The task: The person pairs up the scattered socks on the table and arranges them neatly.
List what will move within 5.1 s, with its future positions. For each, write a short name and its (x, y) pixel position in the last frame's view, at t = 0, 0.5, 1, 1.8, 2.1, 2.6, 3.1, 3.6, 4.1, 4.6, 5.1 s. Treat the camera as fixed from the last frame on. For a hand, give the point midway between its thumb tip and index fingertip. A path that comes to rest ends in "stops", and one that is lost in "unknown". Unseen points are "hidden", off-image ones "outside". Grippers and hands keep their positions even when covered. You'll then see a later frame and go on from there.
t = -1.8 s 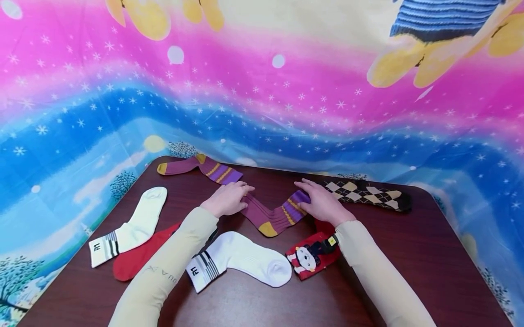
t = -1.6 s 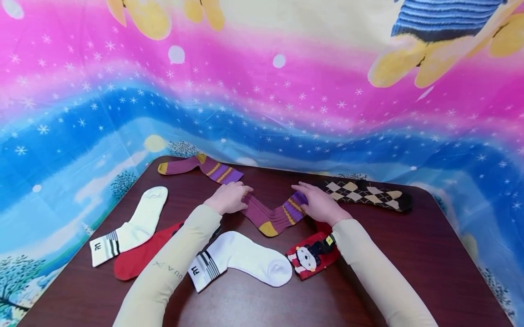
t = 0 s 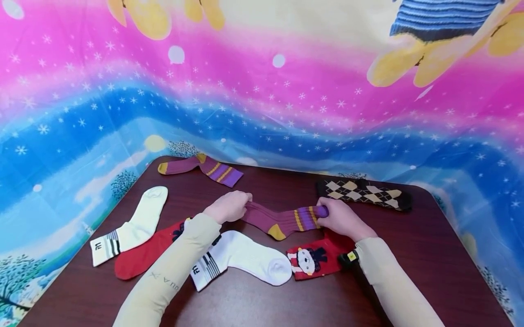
purple sock with yellow stripes: (282, 221) (291, 208) (305, 199) (339, 195) (353, 198) (361, 211) (364, 217) (364, 219) (363, 221) (369, 221) (369, 221)
left hand: (252, 207) (257, 197) (261, 193) (291, 187) (301, 190) (315, 196) (318, 203) (322, 217) (323, 225) (323, 224) (324, 203)
right hand: (321, 217) (338, 201) (360, 192) (397, 189) (409, 191) (416, 206) (421, 212) (404, 214) (406, 222) (407, 220) (404, 194)

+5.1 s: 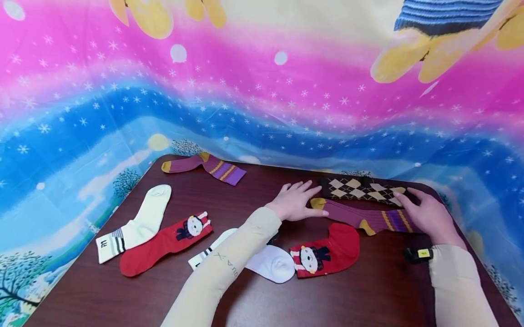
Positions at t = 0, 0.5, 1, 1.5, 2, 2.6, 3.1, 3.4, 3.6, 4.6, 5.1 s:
left hand: (327, 201) (319, 185) (308, 183) (298, 179) (286, 180) unknown
right hand: (408, 192) (398, 179) (374, 182) (356, 184) (344, 185) (332, 183) (319, 178) (306, 173) (300, 171) (258, 168) (248, 174)

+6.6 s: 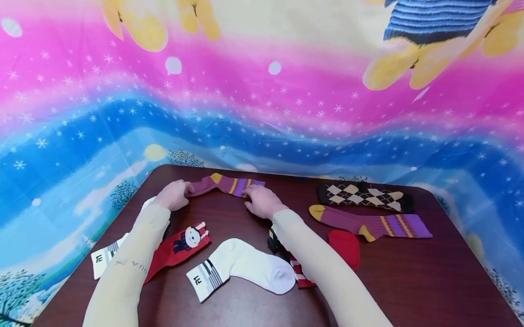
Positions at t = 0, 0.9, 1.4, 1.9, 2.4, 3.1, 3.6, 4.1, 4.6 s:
purple sock with yellow stripes: (219, 183) (225, 190) (234, 188) (243, 187) (257, 181) (278, 183) (294, 181) (315, 187) (334, 188)
left hand: (191, 197) (191, 194) (197, 181) (209, 175) (218, 173) (233, 183) (245, 177) (263, 181) (281, 184)
right hand: (246, 198) (271, 196) (275, 181) (283, 173) (304, 164) (331, 166) (352, 166) (373, 172) (401, 174)

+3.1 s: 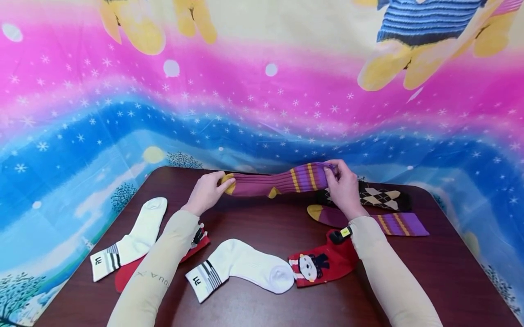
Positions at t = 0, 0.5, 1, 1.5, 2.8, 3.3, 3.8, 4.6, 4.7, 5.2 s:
purple sock with yellow stripes: (275, 183) (291, 180) (311, 187) (330, 187) (370, 214) (371, 221) stops
left hand: (231, 184) (243, 178) (261, 182) (279, 184) (317, 203) (321, 208) (319, 209) (320, 216) (320, 217) (320, 206)
right hand: (328, 165) (349, 166) (370, 171) (397, 173) (436, 194) (431, 204) (426, 209) (423, 217) (423, 217) (424, 208)

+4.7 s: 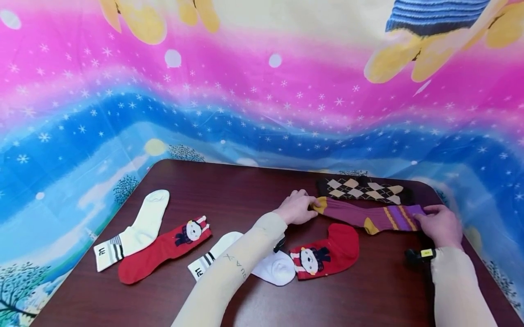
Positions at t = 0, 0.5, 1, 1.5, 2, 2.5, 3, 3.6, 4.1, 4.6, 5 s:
left hand: (322, 211) (322, 200) (319, 186) (312, 181) (306, 180) unknown
right hand: (426, 212) (427, 203) (423, 184) (408, 177) (390, 177) (385, 180) (377, 186) (370, 197) (364, 207) (353, 222) (343, 235)

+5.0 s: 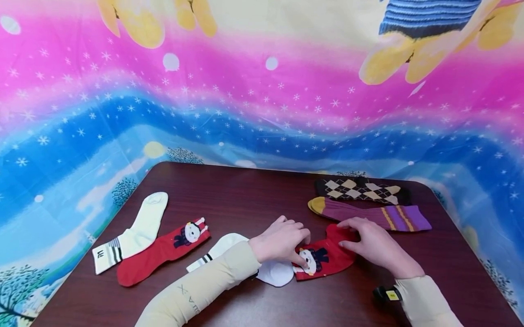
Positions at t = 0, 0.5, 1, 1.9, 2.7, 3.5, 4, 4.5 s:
red sock with rabbit design: (330, 253) (330, 253) (331, 255) (332, 256) (341, 245) (357, 224) (363, 218) (370, 221)
left hand: (310, 258) (311, 257) (307, 263) (305, 264) (316, 254) (309, 221) (315, 210) (322, 216)
right hand: (341, 236) (340, 235) (341, 238) (349, 241) (373, 233) (397, 229) (411, 219) (420, 220)

